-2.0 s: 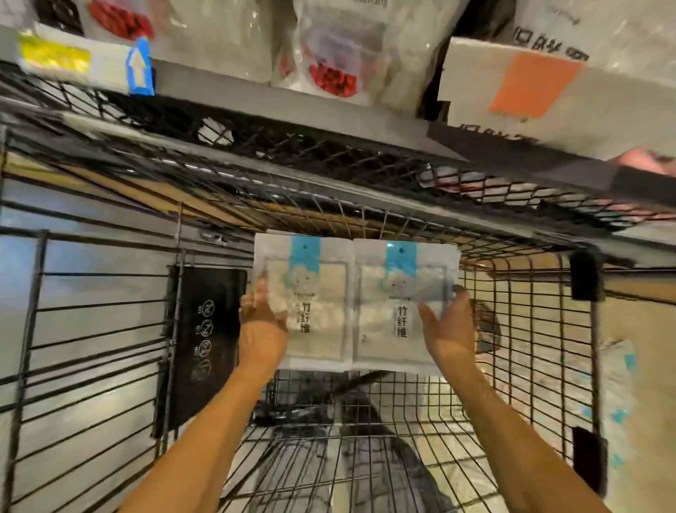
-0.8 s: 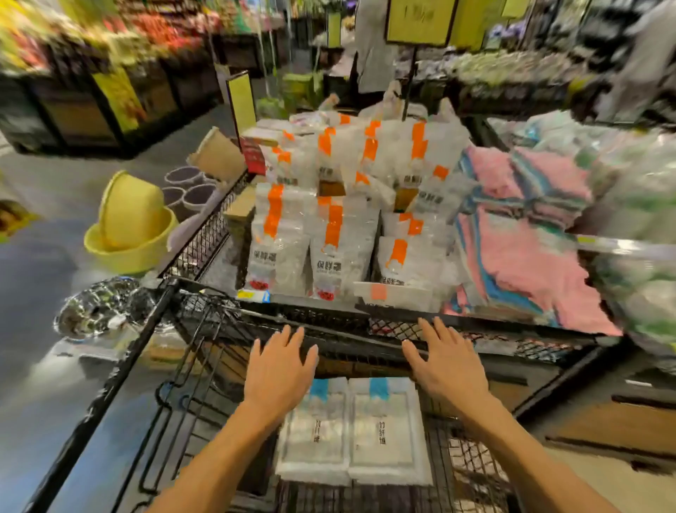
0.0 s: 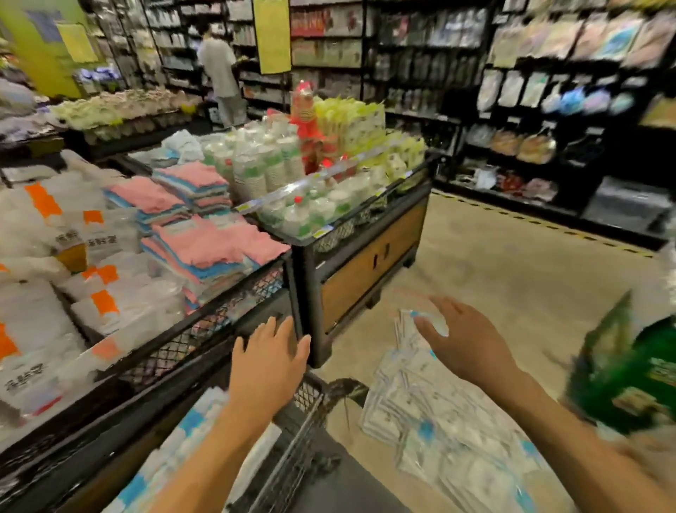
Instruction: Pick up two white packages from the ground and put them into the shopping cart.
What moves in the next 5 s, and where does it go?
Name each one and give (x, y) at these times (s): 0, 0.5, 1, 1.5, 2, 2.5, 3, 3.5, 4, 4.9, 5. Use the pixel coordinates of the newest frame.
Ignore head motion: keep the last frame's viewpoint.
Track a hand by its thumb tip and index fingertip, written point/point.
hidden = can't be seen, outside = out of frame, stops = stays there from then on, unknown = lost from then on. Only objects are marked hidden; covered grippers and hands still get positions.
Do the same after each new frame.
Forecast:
white package with blue tab: (423, 453) (423, 453) (423, 453) (423, 453) (423, 453) (421, 449) (426, 440) (426, 364) (384, 266) (236, 370) (212, 410)
white package with blue tab: hidden (490, 481) (490, 481) (490, 481) (490, 481) (491, 483) (480, 475) (486, 386) (457, 270) (332, 274) (315, 292)
left hand: (306, 333)/(290, 310) (449, 327)/(432, 306) (469, 356)/(455, 337) (442, 400)/(435, 384) (418, 446)/(398, 430) (416, 449)/(401, 437) (421, 439)/(419, 429) (423, 361)/(417, 358) (376, 265)/(367, 260) (198, 394)/(181, 373) (169, 436)/(145, 417)
right hand: (417, 317)/(429, 295) (585, 343)/(603, 333) (605, 392)/(636, 394) (519, 429)/(546, 432) (490, 471)/(522, 487) (497, 483)/(514, 491) (493, 478)/(497, 474) (498, 386)/(499, 381) (472, 263)/(471, 259) (339, 250)/(324, 238) (320, 265)/(304, 251)

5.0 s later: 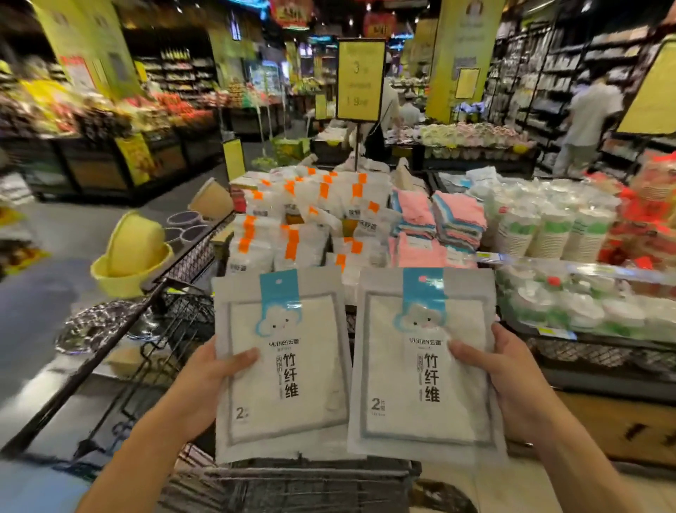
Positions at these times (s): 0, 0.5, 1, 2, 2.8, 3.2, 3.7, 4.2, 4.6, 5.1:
white package with blue tab: (283, 365) (193, 365) (219, 377) (270, 411) stops
white package with blue tab: (428, 365) (318, 361) (320, 369) (325, 402) stops
left hand: (258, 355)/(265, 335) (174, 360)/(183, 347) (203, 373)/(208, 363) (256, 404)/(254, 397) (261, 388)/(255, 381) (254, 344)/(247, 333) (232, 291)/(226, 278) (255, 284)/(260, 266) (340, 338)/(352, 312) outside/(568, 497)
right hand: (450, 346)/(451, 323) (335, 346)/(340, 328) (330, 354)/(336, 343) (332, 392)/(337, 390) (327, 378)/(341, 365) (324, 341)/(339, 326) (308, 297)/(330, 284) (328, 314)/(364, 300) (422, 425)/(496, 432) outside

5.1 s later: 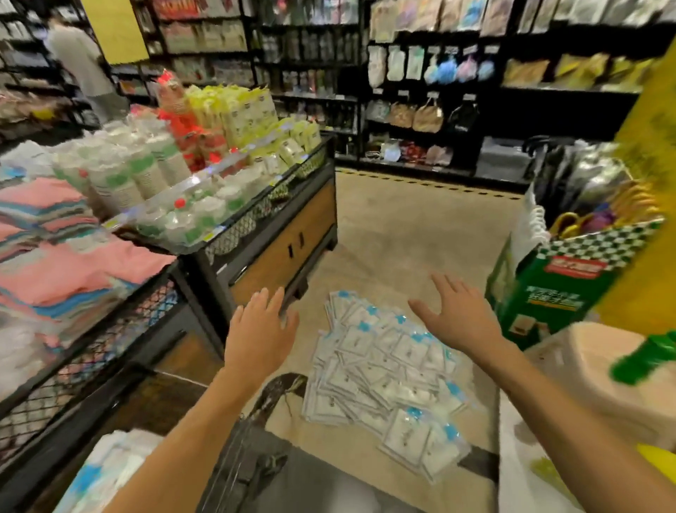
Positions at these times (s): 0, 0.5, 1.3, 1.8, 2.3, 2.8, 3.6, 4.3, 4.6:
white package with blue tab: (407, 434) (407, 434) (407, 434) (407, 434) (409, 432) (400, 427) (375, 297) (234, 220) (173, 273)
white package with blue tab: (444, 450) (444, 450) (444, 450) (444, 450) (445, 447) (449, 443) (447, 313) (341, 204) (291, 216)
left hand: (296, 309)/(280, 287) (383, 303)/(372, 290) (412, 372)/(405, 358) (402, 428)/(391, 412) (400, 435)/(392, 421) (393, 424)/(393, 414) (371, 299)/(365, 291) (230, 229)/(208, 218) (177, 285)/(129, 290)
right hand: (409, 296)/(433, 271) (496, 315)/(526, 307) (476, 397)/(505, 397) (445, 446)/(477, 457) (445, 453)/(463, 460) (456, 448)/(463, 441) (454, 312)/(458, 303) (348, 199)/(348, 186) (298, 208)/(290, 192)

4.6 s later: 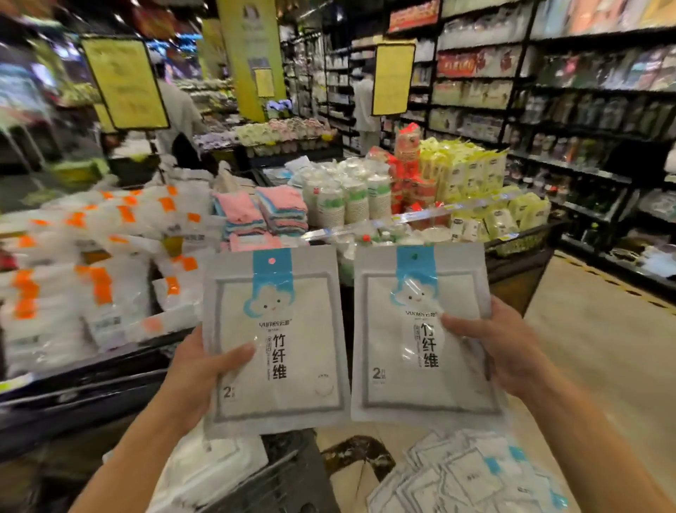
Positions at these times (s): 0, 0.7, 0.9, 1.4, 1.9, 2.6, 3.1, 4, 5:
white package with blue tab: (275, 341) outside outside (5, 444) (86, 452) (130, 480) stops
white package with blue tab: (426, 333) (175, 404) (156, 405) (160, 380) (185, 405) (198, 436) (206, 432) stops
left hand: (265, 360)/(249, 327) outside outside (6, 466)/(0, 454) (82, 473)/(78, 460) (117, 499)/(98, 480) (113, 473)/(102, 461) (61, 358)/(49, 339) (361, 423)/(367, 378)
right hand: (440, 327)/(443, 300) (169, 387)/(205, 356) (169, 388)/(180, 365) (171, 368)/(179, 352) (195, 394)/(203, 385) (208, 430)/(224, 416) (194, 415)/(211, 392) (133, 338)/(168, 314) outside

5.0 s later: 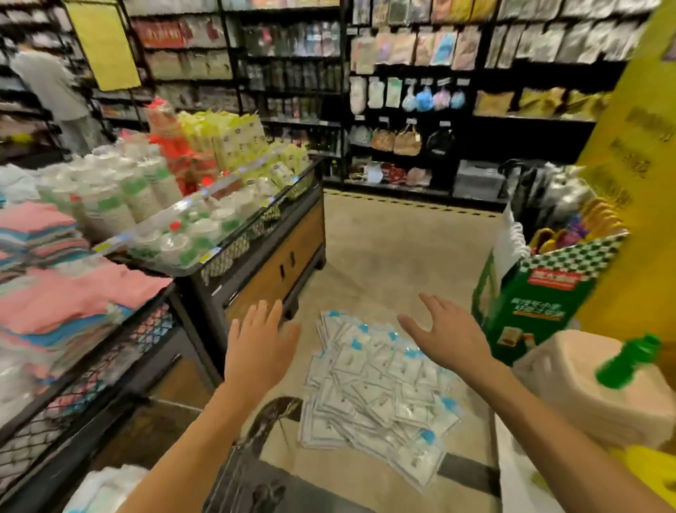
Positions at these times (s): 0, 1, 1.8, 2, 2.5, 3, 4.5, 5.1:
white package with blue tab: (405, 366) (405, 366) (405, 366) (405, 366) (403, 364) (393, 340) (230, 235) (127, 433)
white package with blue tab: hidden (430, 369) (430, 369) (430, 369) (427, 370) (431, 348) (293, 202) (204, 291)
left hand: (296, 318)/(278, 296) (391, 281)/(381, 269) (395, 341)/(387, 332) (398, 355)/(388, 347) (396, 362)/(388, 358) (385, 342)/(384, 337) (224, 239)/(190, 262) (101, 471)/(44, 512)
right hand: (399, 312)/(421, 292) (478, 285)/(502, 285) (441, 343)/(456, 340) (435, 360)/(449, 356) (427, 368)/(438, 368) (440, 348)/(441, 343) (297, 196)/(290, 188) (197, 274)/(179, 269)

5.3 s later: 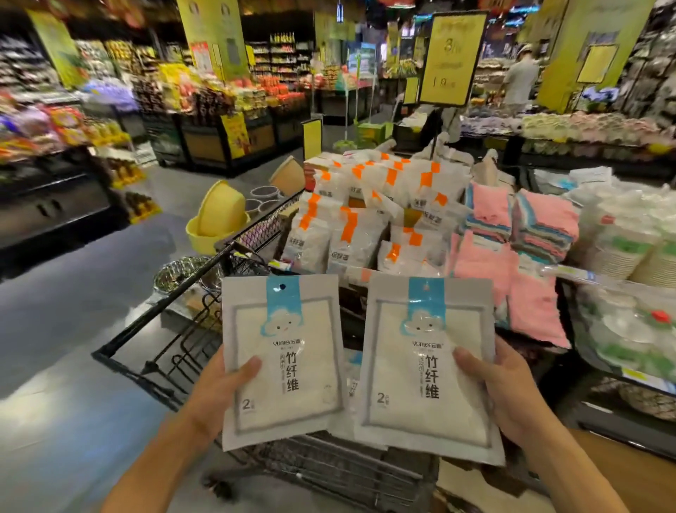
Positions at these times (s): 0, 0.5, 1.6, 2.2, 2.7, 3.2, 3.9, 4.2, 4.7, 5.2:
white package with blue tab: (283, 362) (264, 352) (303, 367) (303, 377) (301, 354) (301, 354) (301, 354) (301, 354) hidden hidden
white package with blue tab: (428, 367) (374, 362) (355, 382) (354, 385) (359, 389) (359, 389) (359, 389) (359, 389) hidden hidden
left hand: (262, 363)/(261, 344) (247, 353)/(248, 344) (291, 362)/(290, 359) (288, 378)/(289, 362) (297, 321)/(292, 312) (293, 273)/(292, 261) (400, 358)/(416, 338) (506, 475)/(526, 442) outside outside
right hand: (458, 355)/(457, 332) (393, 349)/(397, 339) (362, 375)/(374, 377) (364, 378)/(380, 379) (360, 331)/(377, 324) (363, 287)/(389, 281) outside outside unknown

